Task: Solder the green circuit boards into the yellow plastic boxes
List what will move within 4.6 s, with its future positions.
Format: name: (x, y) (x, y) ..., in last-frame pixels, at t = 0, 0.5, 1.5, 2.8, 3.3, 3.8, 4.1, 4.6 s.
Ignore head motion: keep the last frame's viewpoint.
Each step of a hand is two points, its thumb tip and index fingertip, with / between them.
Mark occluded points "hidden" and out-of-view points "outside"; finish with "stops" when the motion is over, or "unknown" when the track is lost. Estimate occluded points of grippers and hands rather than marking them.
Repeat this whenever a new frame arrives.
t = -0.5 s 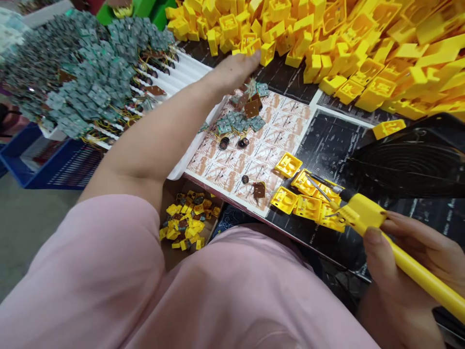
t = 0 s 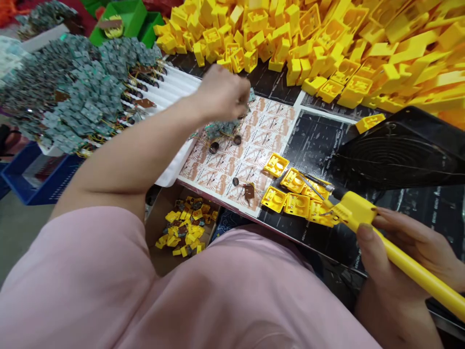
yellow soldering gun: hidden (366, 207) hidden (346, 231) (364, 229) (354, 227) (349, 222) (358, 223)
left hand: (240, 112)/(242, 111) (234, 164)/(236, 162) (248, 162)/(247, 164) (263, 169)/(261, 171) (263, 169)/(261, 171) (266, 163)/(265, 165) stops

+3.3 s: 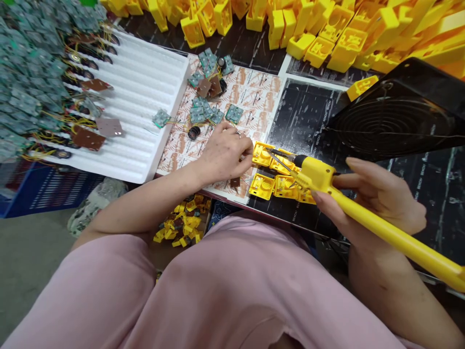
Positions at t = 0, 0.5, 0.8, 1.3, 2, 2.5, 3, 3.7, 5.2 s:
yellow soldering gun: (352, 207) (342, 205) (338, 201) (347, 201) (359, 201) (368, 202) (374, 204) (297, 154) (399, 225)
yellow plastic box: (263, 154) (263, 154) (263, 154) (263, 154) (263, 154) (263, 154) (240, 129) stops
yellow plastic box: (284, 161) (284, 161) (284, 161) (284, 161) (284, 161) (284, 161) (284, 161) (280, 161) (273, 166)
green and brown circuit board with wires: (233, 114) (233, 114) (233, 114) (233, 114) (233, 114) (233, 114) (241, 71) (214, 177) hidden
left hand: (248, 153)/(247, 155) (250, 146)/(250, 148) (252, 145)/(249, 149) (253, 145)/(251, 148) (252, 142)/(251, 144) (231, 106)/(230, 99) (247, 80)/(249, 77) (209, 159)/(211, 159) (251, 160)/(250, 161)
right hand: (311, 192)/(332, 170) (307, 188)/(324, 173) (299, 183)/(313, 185) unknown

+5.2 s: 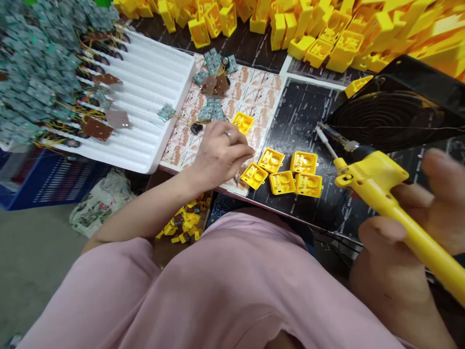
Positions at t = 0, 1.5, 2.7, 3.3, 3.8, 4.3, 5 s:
yellow soldering gun: (389, 206) (337, 225) (352, 217) (337, 218) (363, 209) (353, 201) (301, 188)
yellow plastic box: (254, 175) (254, 175) (254, 175) (254, 175) (254, 175) (254, 175) (271, 160)
yellow plastic box: (282, 183) (282, 183) (282, 183) (282, 183) (282, 183) (282, 183) (267, 182)
left hand: (251, 152)/(250, 154) (258, 157)/(256, 160) (260, 156)/(258, 159) (261, 152)/(259, 154) (261, 151)/(259, 153) (241, 181)/(247, 172) (219, 128)/(218, 131)
right hand: (364, 214)/(411, 159) (298, 205)/(314, 210) (314, 201)/(346, 178) (301, 194)/(319, 204) (321, 194)/(347, 184) (317, 197)/(317, 180) (278, 198)/(283, 186)

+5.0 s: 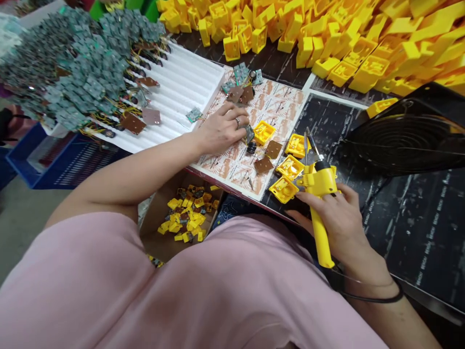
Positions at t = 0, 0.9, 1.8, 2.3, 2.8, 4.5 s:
yellow soldering gun: (318, 199) (311, 187) (407, 246) (358, 263) (375, 260) (357, 227)
yellow plastic box: (290, 168) (292, 159) stops
left hand: (241, 133)/(239, 136) (245, 179)/(249, 171) (268, 177)/(265, 180) (269, 180)/(264, 183) (270, 179)/(264, 183) (252, 161)/(252, 161)
right hand: (293, 207)/(300, 195) (286, 196)/(290, 183) (429, 248)/(407, 212) (319, 232)/(332, 239) (339, 240)/(347, 243) (324, 219)/(338, 189)

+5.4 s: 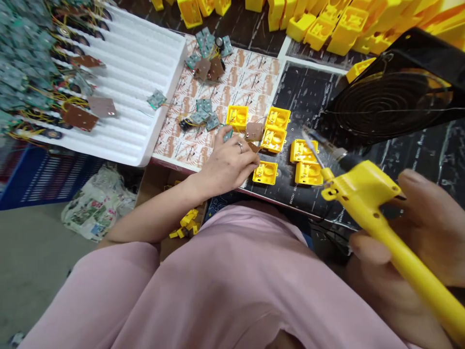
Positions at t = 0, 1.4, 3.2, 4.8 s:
yellow soldering gun: (381, 225) (360, 191) (295, 153) (351, 227)
yellow plastic box: (309, 174) (309, 174) (263, 167) (250, 173)
green circuit boards with buzzers: (203, 111) (203, 111) (170, 8) (203, 124)
left hand: (254, 161)/(255, 165) (257, 159)/(255, 159) (169, 14)/outside (237, 164)/(236, 168)
right hand: (340, 222)/(372, 176) (319, 190)/(323, 172) (258, 177)/(273, 150) (318, 208)/(341, 180)

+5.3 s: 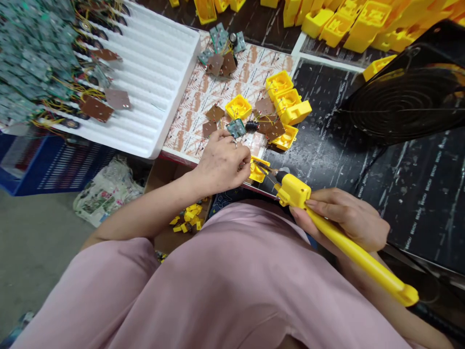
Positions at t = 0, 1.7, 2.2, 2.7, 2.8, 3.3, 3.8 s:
yellow soldering gun: (327, 226) (334, 234) (381, 178) (327, 153) (333, 168) (328, 165) (284, 139)
yellow plastic box: (285, 137) (285, 137) (285, 137) (294, 153) (299, 165) (291, 169) (259, 149)
yellow plastic box: (258, 170) (258, 170) (258, 170) (262, 160) (271, 132) (264, 129) (264, 129)
green circuit boards with buzzers: (214, 119) (214, 119) (214, 119) (214, 119) (214, 119) (214, 119) (208, 109)
left hand: (246, 159)/(243, 164) (245, 166)/(239, 169) (245, 166)/(240, 169) (257, 164)/(252, 166) (268, 138)/(264, 134) (198, 135)/(209, 135) (221, 88)/(212, 98)
right hand: (290, 203)/(307, 210) (294, 212)/(312, 219) (316, 182)/(328, 157) (296, 162)/(296, 151) (304, 177)/(303, 170) (294, 182)/(303, 160) (260, 161)/(264, 139)

